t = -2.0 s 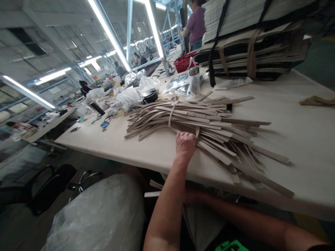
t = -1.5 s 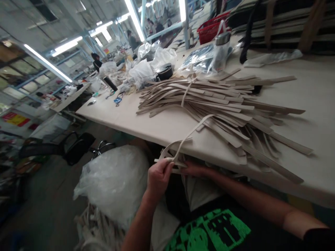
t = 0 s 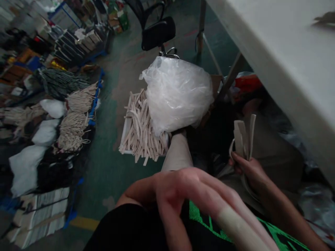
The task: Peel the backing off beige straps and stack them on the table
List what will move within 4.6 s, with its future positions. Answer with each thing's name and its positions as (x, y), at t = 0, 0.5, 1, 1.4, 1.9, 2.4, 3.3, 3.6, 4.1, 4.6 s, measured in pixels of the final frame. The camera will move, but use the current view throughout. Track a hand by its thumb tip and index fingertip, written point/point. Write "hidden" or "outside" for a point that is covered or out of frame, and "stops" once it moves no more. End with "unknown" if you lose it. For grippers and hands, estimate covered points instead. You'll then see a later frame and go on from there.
bunch of beige straps: (243, 145) (238, 145) (235, 144) (234, 146) (223, 141) (250, 127) (232, 146) (229, 146) (226, 139) (224, 138)
translucent plastic strap sleeve: hidden hidden hidden (155, 148) (196, 156) (212, 157) (206, 143) (205, 143) (206, 144) (203, 141)
right hand: (228, 152)/(232, 165) (226, 151)/(228, 162) (224, 151)/(227, 162) (224, 152)/(226, 162) (211, 154)/(213, 158) (226, 143)/(234, 149) (225, 164)/(226, 167) (227, 162)/(227, 164) (224, 154)/(225, 156) (224, 154)/(226, 157)

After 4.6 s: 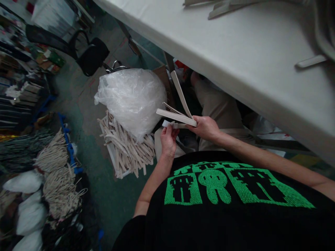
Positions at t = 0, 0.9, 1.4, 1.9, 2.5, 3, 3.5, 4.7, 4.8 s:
bunch of beige straps: (182, 114) (178, 117) (178, 117) (181, 117) (181, 113) (187, 117) (183, 110) (223, 110) (234, 114)
translucent plastic strap sleeve: (167, 125) (162, 127) (155, 126) (160, 127) (166, 123) (165, 123) (181, 125) (204, 139) (201, 145)
left hand: (171, 122)/(171, 126) (177, 129)/(175, 131) (172, 130)/(171, 130) (173, 128)/(172, 126) (172, 123)/(170, 124) (171, 122)/(167, 124) (189, 126)/(185, 125) (174, 124)/(188, 125) (167, 123)/(172, 120)
right hand: (188, 125)/(191, 126) (182, 133)/(188, 133) (183, 136)/(188, 135) (183, 133)/(189, 134) (184, 130)/(187, 131) (192, 133)/(195, 134) (187, 128)/(191, 129) (218, 130)/(224, 142) (229, 137)/(235, 151)

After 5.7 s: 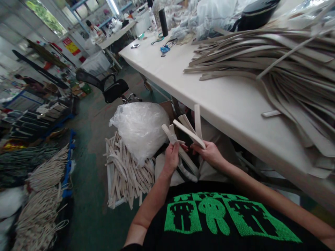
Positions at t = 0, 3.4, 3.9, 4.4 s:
bunch of beige straps: (193, 132) hidden hidden (207, 142)
translucent plastic strap sleeve: (184, 162) (117, 157) (115, 158) hidden
left hand: (178, 142)/(183, 145) (125, 154)/(119, 154) (128, 167)/(122, 169) unknown

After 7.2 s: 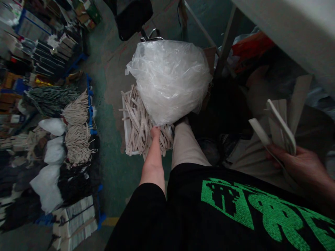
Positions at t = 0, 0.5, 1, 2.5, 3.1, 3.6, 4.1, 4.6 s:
bunch of beige straps: (283, 132) (276, 133) (275, 135) (195, 127) (233, 139) (224, 135) (234, 146) (252, 136)
translucent plastic strap sleeve: hidden (158, 130) (162, 134) (180, 133) (179, 132) (185, 134) (180, 137) (186, 125)
right hand: (264, 146)/(271, 153) (263, 146)/(268, 153) (262, 144)/(266, 154) (196, 142)/(200, 142) (232, 159)/(238, 166) (222, 151)/(229, 155) (235, 169)/(245, 171) (253, 171)/(261, 170)

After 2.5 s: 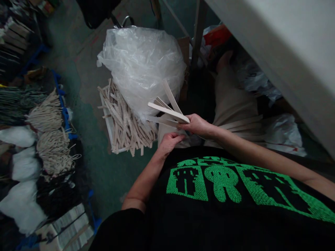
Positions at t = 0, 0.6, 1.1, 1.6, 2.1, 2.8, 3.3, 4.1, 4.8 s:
bunch of beige straps: (173, 113) (203, 118) (197, 117) (203, 123) (214, 112) (205, 117) (206, 135) (210, 147) (202, 116)
translucent plastic strap sleeve: (160, 121) (159, 120) (164, 121) (158, 123) (160, 110) (179, 112) (180, 130) (175, 140) (182, 127)
left hand: (186, 135)/(182, 139) (175, 115)/(175, 118) (189, 123)/(186, 127) (192, 135)/(191, 133) (204, 135)/(202, 124) (207, 135)/(203, 131) (197, 144)/(192, 135) (192, 156)/(185, 147) (191, 131)/(187, 126)
right hand: (175, 127)/(178, 127) (203, 136)/(209, 141) (196, 131)/(203, 134) (204, 143)/(214, 144) (215, 140)/(224, 140) (208, 143)/(214, 143) (213, 158)/(217, 159) (212, 172)/(221, 173) (206, 147)/(211, 143)

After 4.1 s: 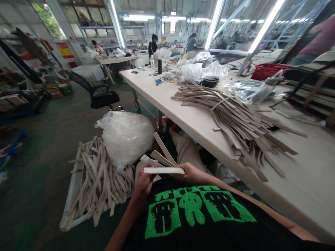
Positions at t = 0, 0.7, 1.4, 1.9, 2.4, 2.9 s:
bunch of beige straps: (167, 162) (161, 145) (164, 145) (180, 150) (175, 147) (179, 144)
translucent plastic strap sleeve: (148, 160) (152, 154) (167, 154) (166, 169) (167, 174) (169, 173)
left hand: (158, 168)/(155, 167) (157, 154)/(155, 155) (172, 158)/(172, 160) (145, 150)/(148, 152) (161, 153)/(160, 150) (159, 148)/(168, 152)
right hand: (171, 178)/(178, 180) (164, 159)/(169, 162) (166, 154)/(163, 153) (181, 160)/(189, 171) (173, 155)/(177, 164) (174, 152)/(175, 160)

